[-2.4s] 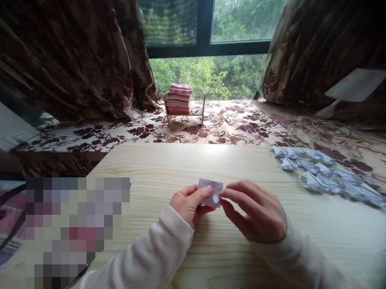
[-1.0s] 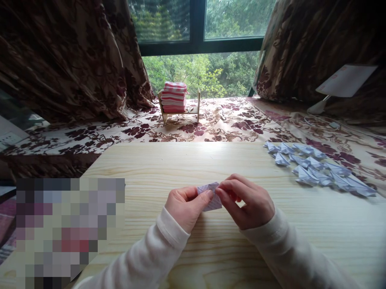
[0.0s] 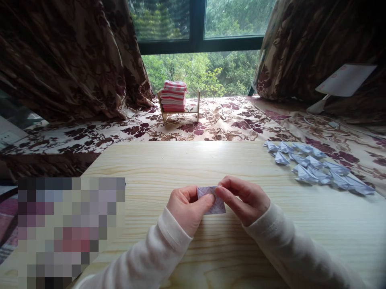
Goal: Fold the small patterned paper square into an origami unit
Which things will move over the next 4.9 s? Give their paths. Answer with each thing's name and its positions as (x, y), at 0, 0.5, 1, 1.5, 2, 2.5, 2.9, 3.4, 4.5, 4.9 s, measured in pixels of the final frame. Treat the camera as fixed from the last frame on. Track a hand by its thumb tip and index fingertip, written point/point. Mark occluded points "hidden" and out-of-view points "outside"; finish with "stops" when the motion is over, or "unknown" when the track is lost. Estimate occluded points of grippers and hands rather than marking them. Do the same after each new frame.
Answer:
small lilac patterned paper square: (211, 200) (213, 199) (215, 207) (212, 198) (211, 200) (214, 206) (218, 214) (214, 203) (208, 196) (207, 196)
left hand: (218, 196)/(221, 197) (222, 197)/(224, 195) (223, 204)/(225, 214) (218, 195)/(221, 198) (218, 197)/(220, 203) (223, 202)/(220, 210) (218, 202)/(216, 216) (216, 191)/(216, 202) (213, 197)/(215, 199) (212, 197)/(217, 199)
right hand: (217, 188)/(221, 200) (216, 188)/(221, 200) (217, 193)/(231, 210) (217, 189)/(227, 207) (219, 190)/(229, 210) (219, 192)/(227, 207) (218, 193)/(233, 211) (218, 190)/(219, 193) (217, 195)/(219, 198) (221, 195)/(215, 199)

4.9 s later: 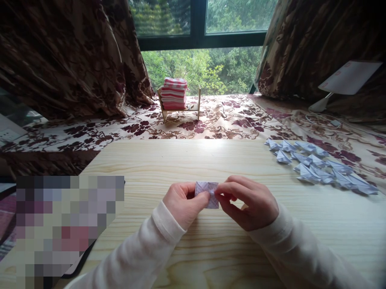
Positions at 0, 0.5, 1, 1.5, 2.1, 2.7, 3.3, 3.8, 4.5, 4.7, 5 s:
left hand: (213, 195)/(218, 198) (211, 195)/(212, 204) (212, 191)/(213, 199) (212, 191)/(216, 194) (212, 187)/(214, 186) (210, 192)/(214, 198) (213, 194)/(214, 202) (219, 198)/(218, 210) (217, 202)/(213, 212) stops
right hand: (222, 194)/(216, 197) (220, 197)/(214, 199) (222, 196)/(214, 196) (214, 189)/(217, 198) (217, 186)/(221, 202) (223, 192)/(214, 188) (221, 193)/(214, 193) (221, 192)/(218, 196) (221, 194)/(218, 197) stops

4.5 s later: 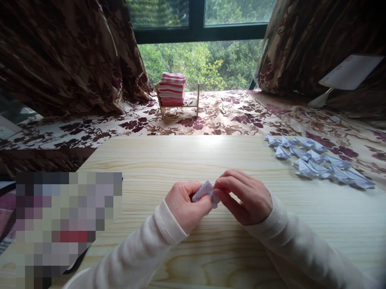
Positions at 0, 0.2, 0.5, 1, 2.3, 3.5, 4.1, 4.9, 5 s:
left hand: (215, 197)/(211, 208) (213, 198)/(209, 208) (214, 198)/(210, 210) (216, 195)/(213, 207) (218, 190)/(217, 198) (214, 190)/(214, 195) (212, 193)/(212, 203) (208, 190)/(210, 197) (208, 190)/(210, 196)
right hand: (219, 189)/(216, 193) (218, 193)/(215, 194) (218, 191)/(216, 195) (219, 186)/(217, 191) (217, 184)/(218, 196) (221, 180)/(218, 184) (217, 188)/(216, 188) (220, 192)/(211, 192) (221, 192)/(211, 192)

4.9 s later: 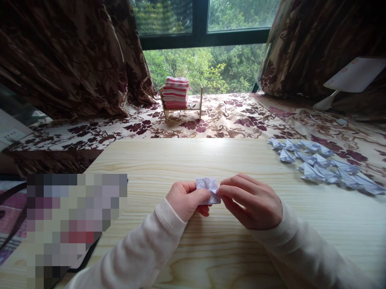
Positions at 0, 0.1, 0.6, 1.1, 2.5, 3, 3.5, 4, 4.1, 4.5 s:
small lilac patterned paper square: (208, 191) (208, 191) (207, 193) (210, 196) (208, 191) (210, 200) (205, 186) stops
left hand: (213, 193)/(214, 199) (212, 193)/(214, 199) (212, 190)/(214, 199) (215, 197)/(214, 208) (212, 190)/(211, 204) (219, 199)/(218, 208) (209, 182)/(212, 184) (210, 180)/(211, 183) stops
right hand: (225, 195)/(216, 195) (225, 195)/(216, 195) (225, 195)/(214, 194) (223, 193)/(216, 192) (220, 189)/(220, 194) (219, 195)/(221, 203) (214, 199)/(213, 180) (218, 199)/(212, 186) (217, 200)/(212, 185) (219, 196)/(212, 183)

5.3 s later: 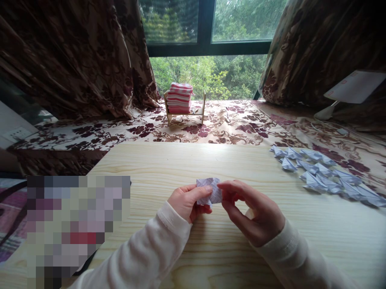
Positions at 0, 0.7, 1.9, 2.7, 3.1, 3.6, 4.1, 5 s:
small lilac patterned paper square: (209, 191) (211, 194) (214, 198) (216, 199) (216, 201) (214, 199) (218, 203) (218, 203)
left hand: (217, 188)/(217, 190) (219, 191)/(218, 191) (221, 196)/(225, 198) (220, 199)/(221, 210) (225, 201)/(223, 209) (219, 198)/(224, 202) (224, 201)/(225, 211) (224, 200)/(227, 205)
right hand: (226, 201)/(218, 189) (225, 197)/(223, 192) (227, 198)/(226, 200) (226, 197)/(229, 206) (226, 197)/(228, 205) (223, 195)/(222, 201) (223, 196)/(225, 203) (223, 196)/(225, 205)

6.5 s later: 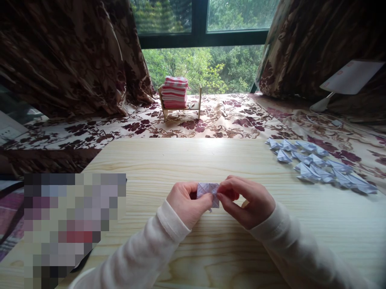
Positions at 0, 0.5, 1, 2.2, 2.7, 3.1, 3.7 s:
small lilac patterned paper square: (208, 195) (207, 194) (208, 192) (205, 190) (205, 187) (205, 190) (206, 193)
left hand: (215, 196)/(219, 199) (212, 194)/(217, 195) (217, 188)/(217, 197) (213, 187)/(216, 189) (212, 188)/(213, 191) (215, 186)/(217, 190) (213, 188)/(215, 194)
right hand: (221, 197)/(220, 198) (223, 195)/(216, 199) (223, 196)/(217, 198) (219, 189)/(218, 201) (225, 188)/(220, 179) (223, 194)/(212, 186) (222, 192)/(214, 189)

